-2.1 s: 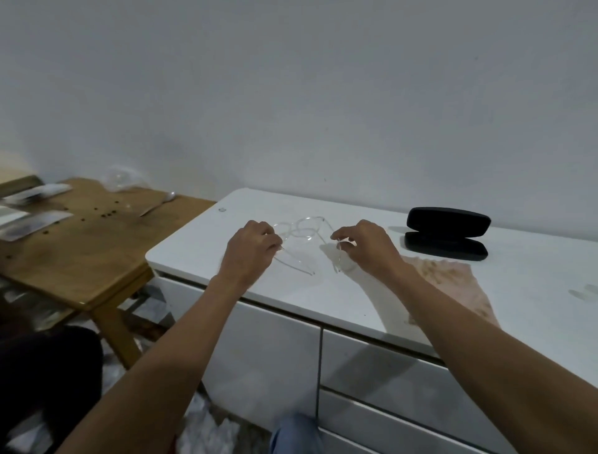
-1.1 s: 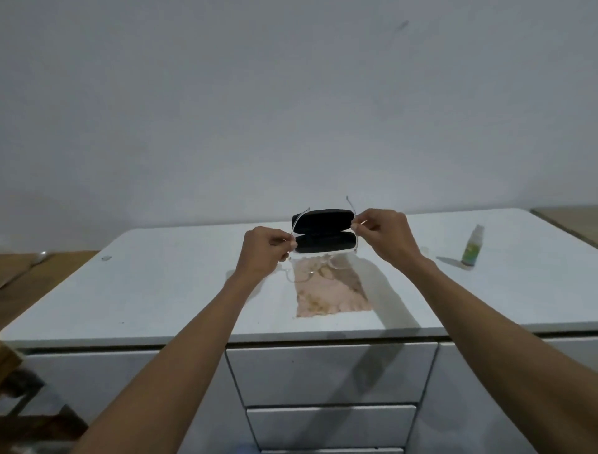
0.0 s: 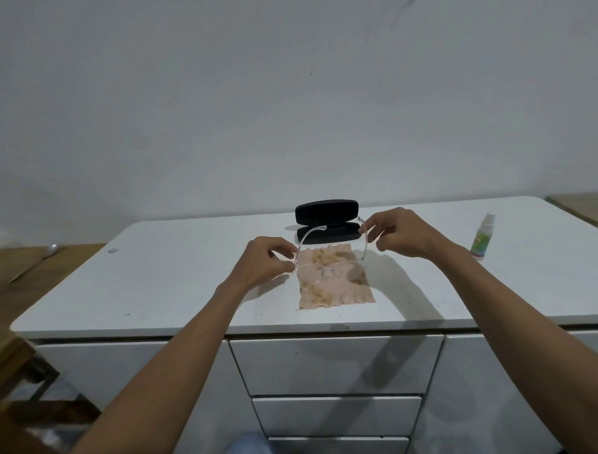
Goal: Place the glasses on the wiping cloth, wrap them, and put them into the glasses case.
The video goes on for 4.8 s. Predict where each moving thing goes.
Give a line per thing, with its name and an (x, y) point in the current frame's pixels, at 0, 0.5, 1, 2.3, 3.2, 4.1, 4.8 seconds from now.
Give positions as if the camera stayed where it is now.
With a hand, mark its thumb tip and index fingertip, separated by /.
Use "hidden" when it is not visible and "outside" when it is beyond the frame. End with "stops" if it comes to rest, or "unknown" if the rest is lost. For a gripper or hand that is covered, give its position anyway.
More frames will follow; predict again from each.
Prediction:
left hand: (292, 268)/(296, 257) (299, 254)/(299, 250) (300, 255)/(298, 256) (277, 256)/(287, 254) (303, 302)/(304, 301) (303, 265)/(292, 261) (299, 258)/(302, 258)
right hand: (384, 246)/(362, 236) (359, 246)/(354, 245) (347, 253)/(348, 250) (373, 251)/(367, 251) (365, 292)/(361, 288) (359, 258)/(373, 257) (353, 266)/(363, 255)

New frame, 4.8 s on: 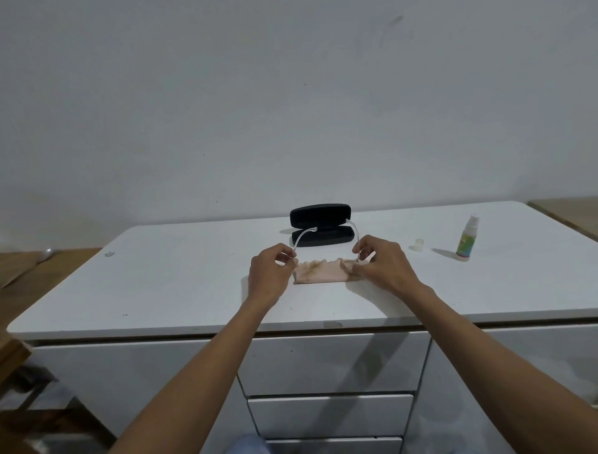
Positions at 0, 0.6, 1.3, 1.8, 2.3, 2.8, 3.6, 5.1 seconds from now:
clear-framed glasses: (326, 263) (327, 262) (326, 264) (325, 261) (328, 263) (329, 264) (326, 254) (321, 227)
peach patterned wiping cloth: (326, 271) (326, 272) (326, 272) (327, 273) (329, 273) (329, 273) (326, 263) (320, 234)
left hand: (293, 260)/(296, 259) (294, 260)/(297, 259) (296, 264)/(309, 258) (294, 265)/(300, 263) (319, 280)/(317, 259) (314, 282)/(317, 259) (308, 271)/(316, 252) (300, 234)/(312, 225)
right hand: (346, 266)/(355, 256) (353, 262)/(357, 256) (356, 251)/(355, 251) (354, 255)/(335, 255) (340, 272)/(338, 254) (342, 282)/(338, 257) (345, 271)/(339, 251) (335, 230)/(330, 224)

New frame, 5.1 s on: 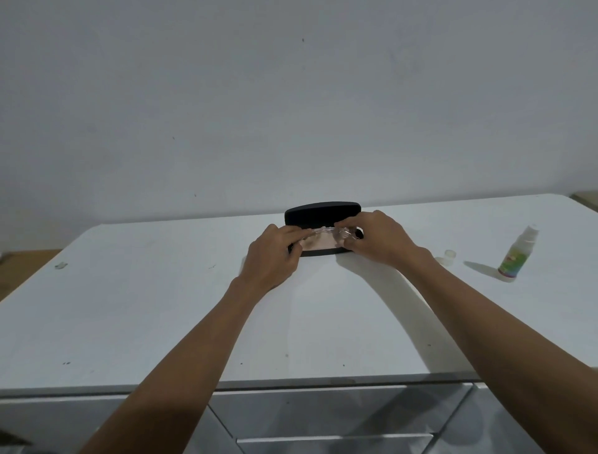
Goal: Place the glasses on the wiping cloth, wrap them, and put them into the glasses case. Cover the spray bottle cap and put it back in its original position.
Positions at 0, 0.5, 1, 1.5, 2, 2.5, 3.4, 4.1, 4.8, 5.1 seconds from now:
black glasses case: (323, 223) (323, 223) (323, 223) (325, 227) (324, 230) (326, 239) (312, 211) stops
small clear bottle cap: (449, 256) (449, 256) (449, 256) (449, 256) (449, 256) (449, 256) (449, 256) (449, 256) (450, 254) (473, 245)
left hand: (297, 242)/(312, 229) (304, 252)/(300, 251) (298, 252)/(299, 250) (288, 214)/(283, 225) (296, 212)/(300, 225) (304, 251)/(299, 231) (292, 224)/(288, 207) (378, 221)/(379, 206) (445, 264)/(451, 254) (471, 253)/(475, 242)
right hand: (342, 236)/(335, 228) (352, 242)/(352, 242) (359, 242)/(353, 241) (360, 209)/(363, 207) (349, 207)/(348, 211) (354, 245)/(352, 232) (333, 215)/(332, 202) (401, 175)/(399, 167) (515, 262)/(530, 241) (515, 264)/(519, 251)

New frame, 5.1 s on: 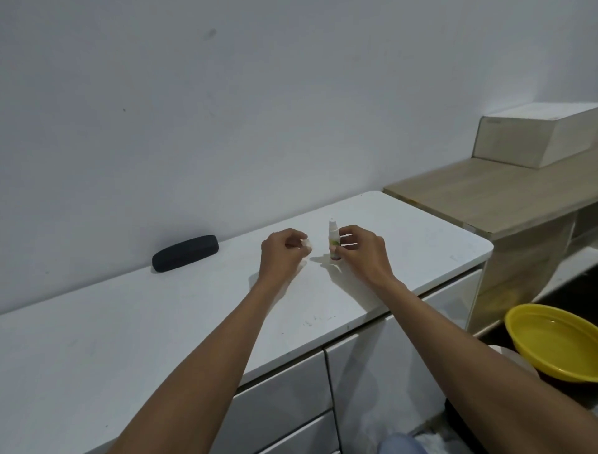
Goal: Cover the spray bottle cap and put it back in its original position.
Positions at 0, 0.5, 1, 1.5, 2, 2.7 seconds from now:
small spray bottle with green label: (335, 241) (334, 240) (332, 241) (258, 239) (230, 230) (228, 225)
small clear bottle cap: (306, 244) (333, 221) (330, 221) (254, 222) (226, 216) (223, 210)
left hand: (307, 251)/(306, 242) (331, 228)/(331, 217) (323, 242)/(314, 218) (223, 276)/(206, 266) stops
right hand: (335, 250)/(337, 239) (334, 248)/(336, 239) (333, 248)/(334, 240) (262, 246)/(262, 237) (232, 240)/(234, 229) (228, 236)/(236, 225)

